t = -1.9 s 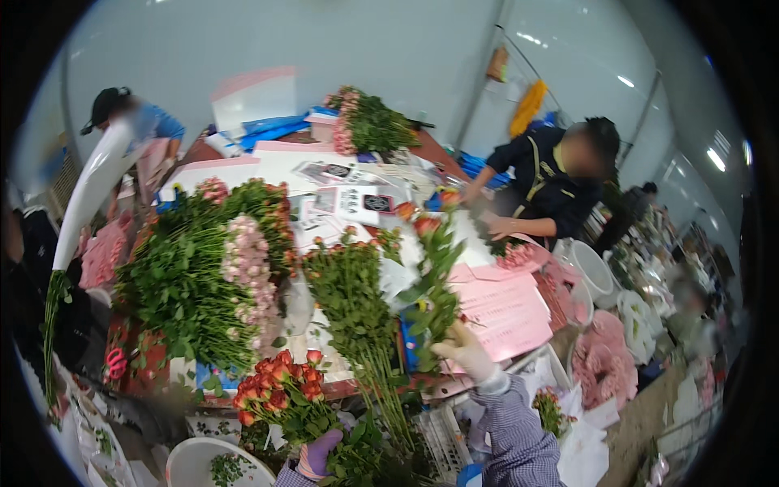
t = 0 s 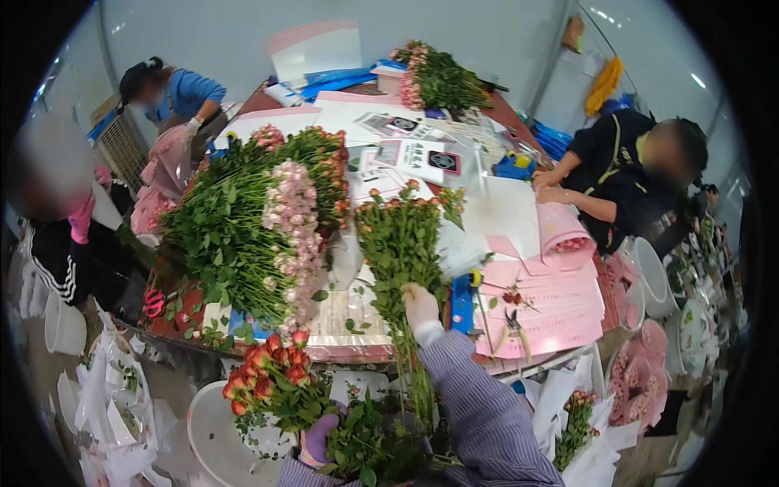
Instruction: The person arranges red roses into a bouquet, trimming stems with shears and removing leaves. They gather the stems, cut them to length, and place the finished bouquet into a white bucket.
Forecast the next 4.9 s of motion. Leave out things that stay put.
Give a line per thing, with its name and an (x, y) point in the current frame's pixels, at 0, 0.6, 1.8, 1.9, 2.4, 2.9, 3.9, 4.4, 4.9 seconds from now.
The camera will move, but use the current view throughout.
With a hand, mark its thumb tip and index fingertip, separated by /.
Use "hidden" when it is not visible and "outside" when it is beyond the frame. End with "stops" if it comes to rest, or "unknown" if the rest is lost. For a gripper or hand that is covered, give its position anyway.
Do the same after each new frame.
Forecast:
bouquet of red-orange roses: (290, 390) (277, 369) (358, 357) (357, 360) (293, 373) (252, 392) (278, 367) (330, 355) (391, 352)
red spray rose stem: (416, 250) (463, 167) (541, 405) (574, 391) hidden hidden hidden hidden hidden
red spray rose stem: hidden hidden hidden hidden hidden (404, 253) (446, 214) (523, 345) (529, 368)
left hand: (337, 421)/(342, 416) (335, 421)/(325, 411) (382, 414)/(391, 409) (387, 422)/(394, 411) (352, 424)/(350, 409) (310, 429)/(307, 424) (338, 424)/(329, 408) (379, 424)/(369, 417) (412, 417)/(423, 397)
right hand: (410, 295)/(411, 290) (455, 224)/(457, 218) (539, 419)/(541, 404) (564, 428)/(569, 418) (542, 365)/(541, 357) (400, 296)/(405, 293) (464, 258)/(470, 254) (508, 359)/(507, 344) (526, 421)/(536, 386)

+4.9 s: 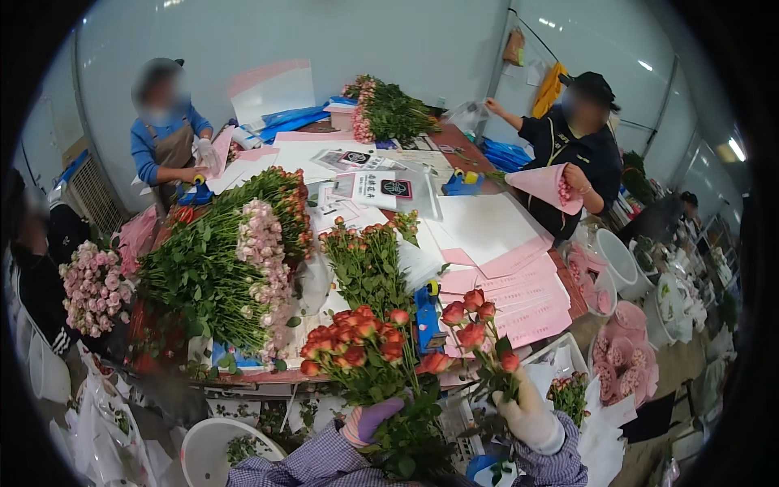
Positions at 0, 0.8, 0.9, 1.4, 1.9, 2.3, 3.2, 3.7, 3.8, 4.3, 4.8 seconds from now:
bouquet of red-orange roses: (363, 359) (361, 364) (335, 368) (256, 390) (245, 373) (298, 357) (323, 360) (260, 380) (255, 386) (236, 386) (322, 357)
red spray rose stem: hidden hidden hidden (345, 271) (368, 202) (479, 323) (533, 347) hidden hidden hidden hidden
red spray rose stem: hidden hidden hidden hidden hidden hidden hidden hidden (374, 272) (386, 225) (500, 392)
left hand: (392, 416)/(399, 397) (399, 404)/(400, 387) (364, 399)/(367, 384) (304, 414)/(308, 400) (304, 414)/(297, 389) (340, 413)/(342, 391) (365, 412)/(376, 399) (313, 423)/(320, 406) (305, 427)/(311, 411) (293, 425)/(288, 403) (363, 409)/(375, 393)
right hand: (494, 394)/(495, 362) (408, 402)/(398, 363) (374, 405)/(365, 371) (351, 313)/(355, 309) (380, 259)/(388, 248) (451, 358)/(449, 338) (523, 382)/(529, 366) (437, 326)/(435, 319) (383, 306)/(385, 301) (400, 270)/(399, 268) (471, 403)/(472, 381)

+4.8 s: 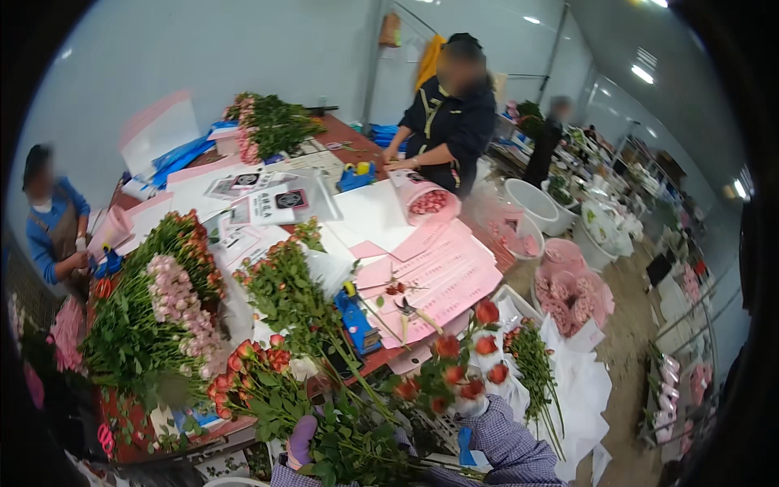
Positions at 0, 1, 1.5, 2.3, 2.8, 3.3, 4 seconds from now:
bouquet of red-orange roses: (265, 392) (278, 389) (292, 382) (218, 451) (211, 449) (225, 424) (281, 384)
red spray rose stem: (450, 369) (324, 376) hidden hidden hidden hidden hidden
red spray rose stem: hidden hidden hidden hidden (273, 305) (370, 219) (461, 367)
left hand: (324, 429)/(329, 410) (338, 417)/(343, 395) (347, 417)/(337, 392) (267, 464)/(279, 454) (257, 464)/(272, 455) (278, 447)/(292, 438) (331, 420)/(344, 418)
right hand: (426, 388)/(419, 368) (401, 421)/(387, 386) (356, 451)/(351, 394) (284, 335)/(286, 327) (287, 341)/(294, 328) (374, 270)/(358, 253) (465, 384)/(459, 367)

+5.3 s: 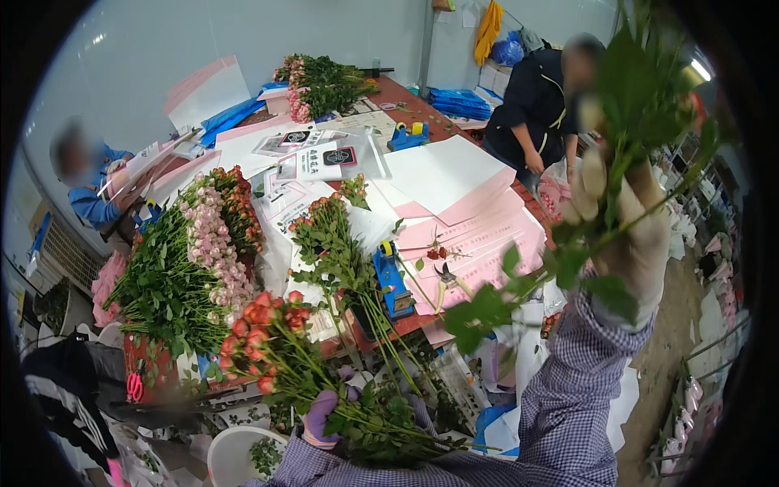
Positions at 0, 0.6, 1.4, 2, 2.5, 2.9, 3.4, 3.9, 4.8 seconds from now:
bouquet of red-orange roses: (282, 353) (243, 380) (259, 390) (268, 384) (263, 379) (262, 382) (265, 376) (263, 377) (260, 367)
pruning shears with cream handles: (447, 280) (447, 280) (446, 277) (439, 293) (384, 435) (410, 436) (373, 428) (380, 436) (424, 365)
red spray rose stem: (633, 122) (280, 391) (324, 391) (330, 364) (305, 321) (289, 307) (345, 325) (348, 367) (306, 381)
left hand: (339, 403)/(342, 384) (317, 411)/(318, 396) (315, 418)/(318, 405) (325, 395)/(328, 380) (319, 389)/(322, 372) (308, 383)/(316, 372) (318, 387)/(328, 366) (368, 408)/(367, 394) (316, 355)/(311, 345)
right hand: (612, 176)/(581, 138) (302, 389)/(281, 374) (441, 290)/(458, 276) (443, 307)/(428, 287) (396, 437)/(369, 446) (430, 445)/(388, 448) (367, 424)/(346, 425) (371, 431)/(350, 427) (424, 387)/(406, 367)

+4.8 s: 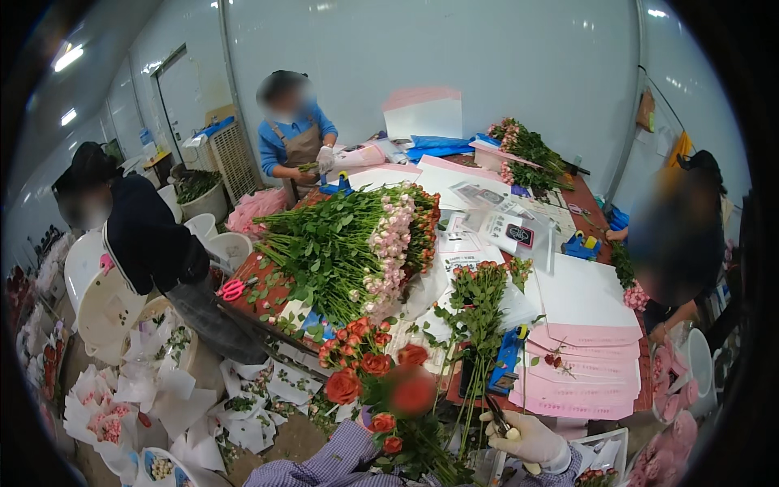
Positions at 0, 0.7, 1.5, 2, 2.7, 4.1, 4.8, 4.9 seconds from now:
bouquet of red-orange roses: (363, 356) (347, 358) (349, 358) (349, 361) (354, 362) (380, 336) (418, 337) (410, 338)
pruning shears with cream handles: (502, 426) (431, 428) (431, 442) (429, 439) (439, 439) (544, 376) stops
red spray rose stem: (389, 390) (359, 394) (379, 405) (391, 401) (369, 391) (433, 312) hidden hidden
left hand: (415, 376)/(415, 368) (380, 409)/(384, 398) (383, 395)/(386, 381) (391, 398)/(393, 381) (395, 401)/(403, 389) (414, 420)/(414, 387) (426, 378)/(434, 372) (423, 378)/(434, 375)
right hand: (487, 445)/(484, 423) (417, 441)/(427, 406) (418, 447)/(426, 414) (414, 450)/(422, 420) (428, 435)/(433, 419) (479, 411)/(480, 380) (440, 427)/(446, 399) (439, 426)/(443, 399)

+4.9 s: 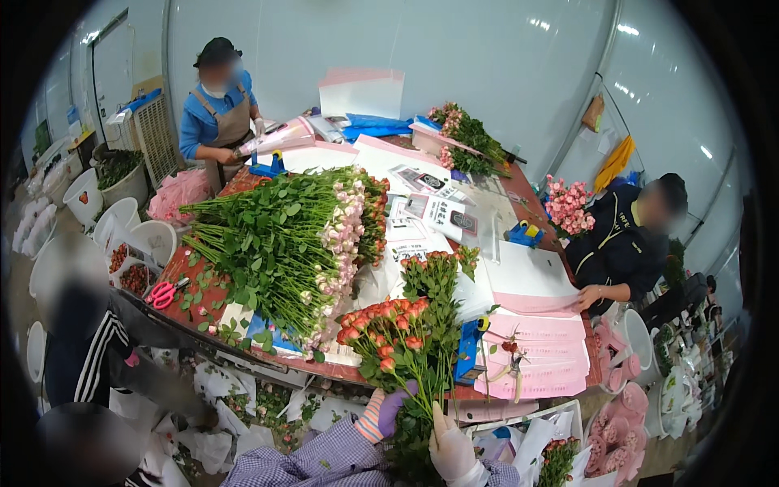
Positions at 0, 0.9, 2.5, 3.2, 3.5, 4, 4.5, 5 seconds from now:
bouquet of red-orange roses: (393, 345) (292, 372) (394, 362) (370, 375) (371, 381) (284, 382) (278, 367) (371, 346)
red spray rose stem: hidden (442, 293) (521, 393) (436, 360) hidden hidden hidden hidden
red spray rose stem: hidden hidden hidden hidden (429, 296) (413, 293) (429, 272) (520, 407)
left hand: (412, 387)/(420, 380) (337, 416)/(348, 412) (407, 441)/(425, 428) (403, 442)/(423, 422) (411, 442)/(427, 418) (329, 430)/(340, 411) (318, 415)/(330, 398) (388, 412)/(407, 405)
right hand: (438, 433)/(438, 405) (443, 318)/(442, 322) (512, 432)/(508, 420) (470, 440)/(458, 416) (443, 448)/(428, 417) (413, 323)/(416, 323) (434, 338)/(433, 329) (483, 428)/(480, 415)

